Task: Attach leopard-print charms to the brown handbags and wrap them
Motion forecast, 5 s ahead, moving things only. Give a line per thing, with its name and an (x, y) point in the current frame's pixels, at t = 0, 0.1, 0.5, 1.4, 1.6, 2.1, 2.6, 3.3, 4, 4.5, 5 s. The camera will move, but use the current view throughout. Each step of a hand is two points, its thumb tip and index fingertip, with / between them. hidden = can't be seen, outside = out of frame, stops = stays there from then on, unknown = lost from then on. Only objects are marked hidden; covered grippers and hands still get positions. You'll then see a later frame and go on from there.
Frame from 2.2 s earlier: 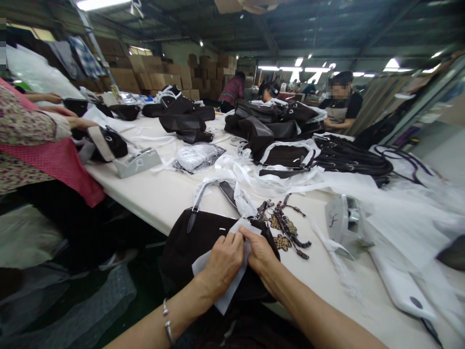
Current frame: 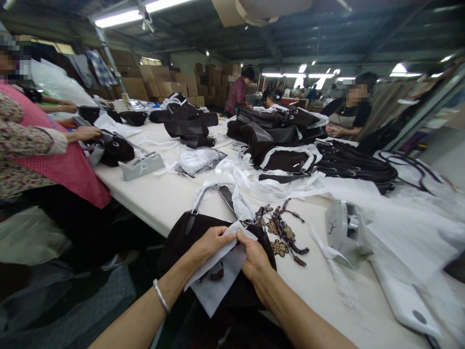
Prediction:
piece of clear tape: hidden hidden hidden hidden hidden hidden hidden (363, 256) (230, 230) (232, 232) hidden
right hand: (236, 230)/(236, 230) (237, 229)/(237, 229) (246, 255)/(246, 227) (236, 233)/(233, 223) (236, 234)/(230, 224) (241, 221)/(240, 221) (384, 236)/(382, 242) (367, 256)/(370, 263) (230, 228)/(235, 225) (233, 232)/(237, 230) (236, 235)/(242, 239)

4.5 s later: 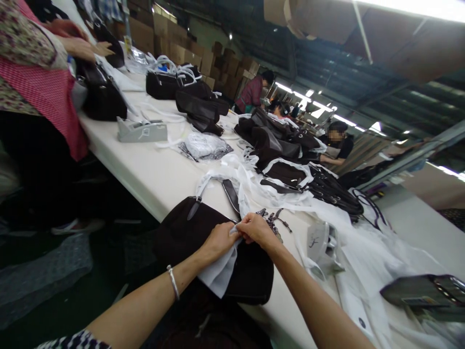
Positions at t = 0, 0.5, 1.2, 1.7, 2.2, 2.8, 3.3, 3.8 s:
white wrapping sheet: (220, 264) (219, 259) (219, 265) (220, 262) (213, 261) (210, 260) (209, 249) (204, 252)
left hand: (240, 232)/(238, 236) (238, 232)/(239, 238) (239, 234)/(232, 212) (243, 235)/(239, 212) (240, 237)/(240, 223) (210, 249)/(209, 238) (214, 253)/(205, 261) (202, 250)/(195, 247)
right hand: (237, 228)/(242, 226) (240, 231)/(245, 236) (246, 242)/(238, 224) (242, 238)/(234, 224) (238, 240)/(231, 227) (232, 249)/(224, 233) (218, 242)/(220, 237) (220, 238)/(216, 231)

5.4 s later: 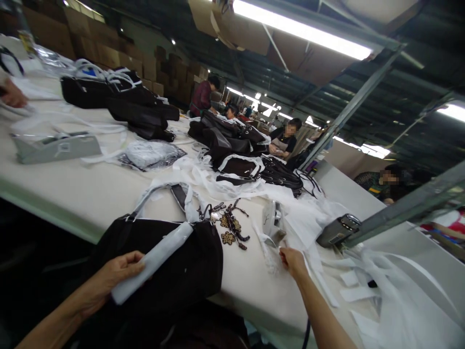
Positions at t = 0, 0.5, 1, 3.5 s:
white wrapping sheet: (153, 262) (139, 275) (145, 262) hidden
piece of clear tape: (280, 247) (143, 258) (148, 254) hidden
left hand: (152, 260)/(148, 265) (149, 264)/(145, 265) (145, 263)/(145, 263) (179, 164)/(177, 162)
right hand: (280, 245)/(283, 250) (150, 253)/(157, 240) (155, 253)/(160, 250) (197, 191)/(193, 190)

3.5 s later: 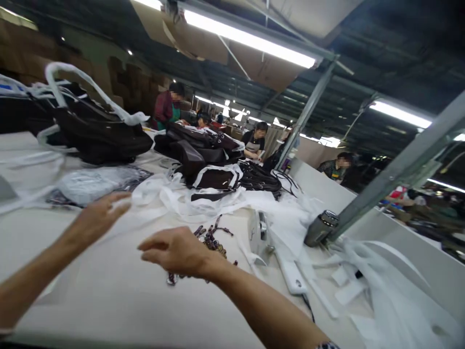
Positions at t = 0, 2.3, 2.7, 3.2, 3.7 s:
left hand: (125, 201)/(126, 196) (153, 264)/(160, 255) (151, 267)/(159, 256) (199, 202)/(202, 199) (216, 197)/(215, 188)
right hand: (147, 244)/(143, 241) (264, 202)/(263, 204) (207, 236)/(206, 229) (208, 242)/(206, 232) (206, 246)/(203, 235)

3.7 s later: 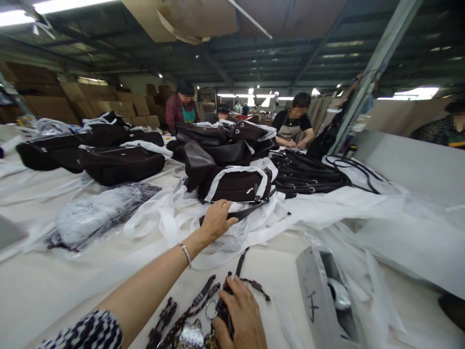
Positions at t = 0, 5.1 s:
dark brown handbag with white-wrapped handles: (237, 187) outside
right hand: (219, 320)/(215, 294) (203, 326)/(205, 318)

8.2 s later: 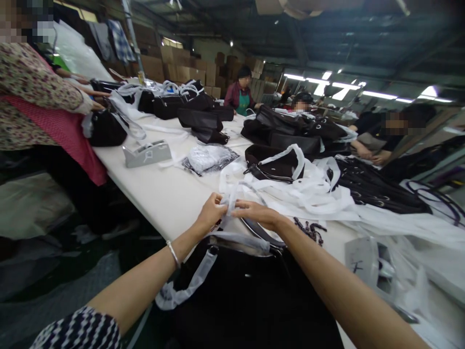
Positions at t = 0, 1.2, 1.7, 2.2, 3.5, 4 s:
dark brown handbag with white-wrapped handles: (251, 301) (272, 308) (270, 311) hidden (248, 270) (244, 269)
coiled strap in white wrapping: (234, 202) (258, 216) (269, 271) (262, 244) hidden hidden
left hand: (232, 207)/(225, 202) (243, 220)/(256, 204) (246, 268)/(273, 259) (251, 246)/(265, 234) (234, 220)/(229, 220) (236, 208)/(241, 194)
right hand: (232, 216)/(228, 211) (260, 305)/(257, 313) (260, 315)/(260, 335) unknown

